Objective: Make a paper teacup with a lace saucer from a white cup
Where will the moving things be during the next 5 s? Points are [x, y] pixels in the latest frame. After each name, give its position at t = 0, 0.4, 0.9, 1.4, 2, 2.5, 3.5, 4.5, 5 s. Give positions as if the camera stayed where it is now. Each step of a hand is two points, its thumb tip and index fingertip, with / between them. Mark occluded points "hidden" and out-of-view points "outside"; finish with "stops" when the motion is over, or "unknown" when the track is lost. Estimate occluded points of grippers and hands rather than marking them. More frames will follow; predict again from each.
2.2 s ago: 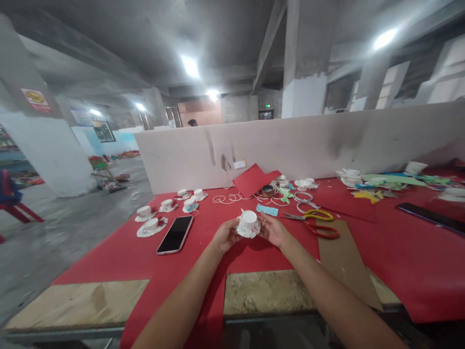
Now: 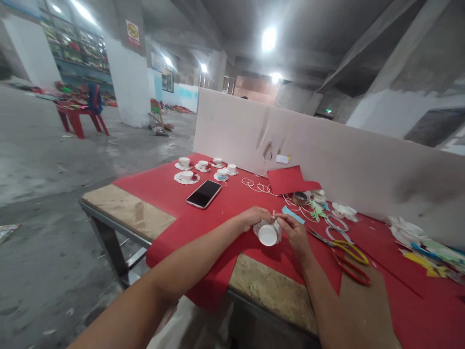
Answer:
right hand: [278, 220]/[274, 218] [279, 221]/[277, 223] [282, 223]/[280, 224] [284, 222]/[282, 225] [284, 224]/[282, 227] [284, 225]/[282, 228] [285, 221]/[283, 227] [282, 224]/[283, 227] [282, 221]/[280, 221]

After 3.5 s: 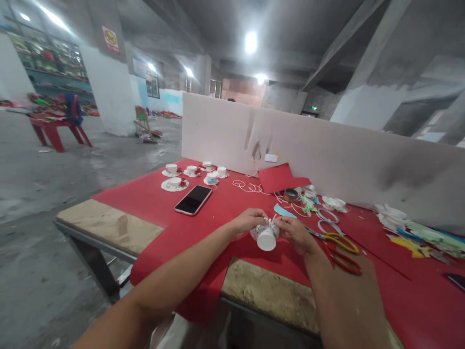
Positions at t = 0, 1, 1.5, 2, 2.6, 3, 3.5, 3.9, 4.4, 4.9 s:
right hand: [275, 221]/[273, 226] [273, 224]/[274, 226] [272, 221]/[271, 221] [270, 221]/[269, 222] [271, 219]/[269, 220] [270, 220]/[268, 221] [269, 221]/[265, 222] [273, 219]/[267, 218] [272, 226]/[267, 224] [273, 228]/[272, 229]

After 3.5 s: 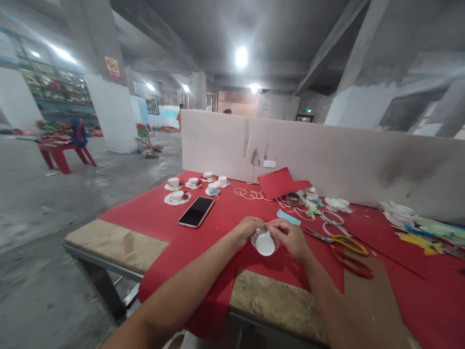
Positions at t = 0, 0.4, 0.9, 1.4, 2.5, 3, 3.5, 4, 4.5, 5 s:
white paper teacup with lace saucer: [264, 242] [267, 243] [269, 246] stops
left hand: [266, 229]/[266, 230] [270, 230]/[269, 231] [268, 232]/[270, 234] [269, 235]/[271, 235] [271, 235]/[271, 234] stops
right hand: [272, 227]/[269, 229] [276, 226]/[270, 225] [275, 233]/[270, 231] [277, 235]/[276, 236] [278, 233]/[277, 234] [278, 233]/[278, 236] [283, 226]/[278, 221] [281, 229]/[276, 229] [281, 233]/[277, 230] [279, 234]/[280, 234]

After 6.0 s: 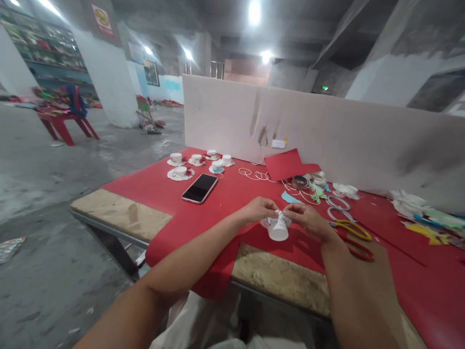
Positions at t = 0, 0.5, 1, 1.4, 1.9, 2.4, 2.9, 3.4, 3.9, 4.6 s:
right hand: [285, 213]/[285, 216] [286, 212]/[285, 217] [284, 213]/[283, 214] [281, 210]/[284, 209] [291, 200]/[284, 204] [280, 212]/[278, 212] [282, 211]/[277, 214] [285, 210]/[278, 209] [283, 211]/[278, 207] [284, 211]/[278, 203]

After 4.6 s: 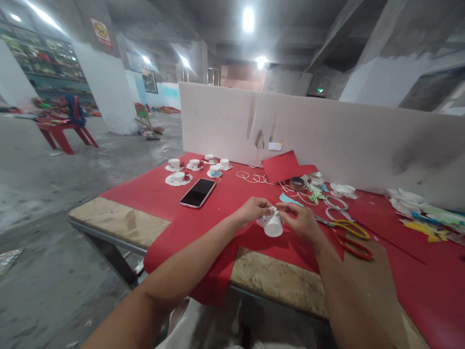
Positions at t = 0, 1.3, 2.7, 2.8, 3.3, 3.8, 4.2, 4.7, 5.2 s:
right hand: [282, 213]/[276, 205] [280, 213]/[275, 215] [283, 213]/[277, 212] [282, 213]/[278, 213] stops

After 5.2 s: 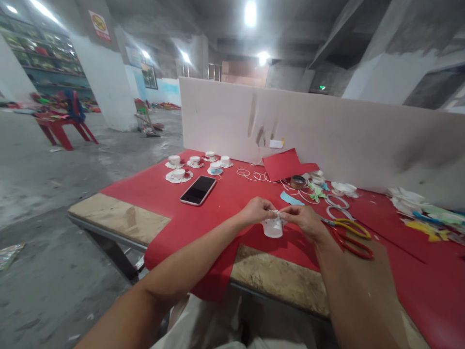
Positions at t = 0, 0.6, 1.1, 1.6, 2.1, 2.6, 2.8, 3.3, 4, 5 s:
white paper teacup with lace saucer: [273, 226] [268, 199] [265, 205] [265, 213] [266, 216] [263, 213] [263, 213] [265, 211] [254, 201] [251, 201]
left hand: [277, 216]/[276, 216] [262, 193]/[262, 193] [254, 184]/[257, 192] [267, 204]/[270, 197] [267, 211]/[271, 206] [259, 191]/[259, 184] [263, 197]/[261, 186] [268, 210]/[267, 201] [257, 194]/[254, 183] [279, 236]/[279, 233]
right hand: [279, 215]/[279, 215] [290, 198]/[280, 201] [278, 206]/[277, 207] [302, 209]/[300, 209] [297, 211]/[295, 207] [293, 213]/[292, 214] [302, 211]/[300, 211] [314, 209]/[310, 206] [286, 207]/[293, 204] [307, 247]/[305, 236]

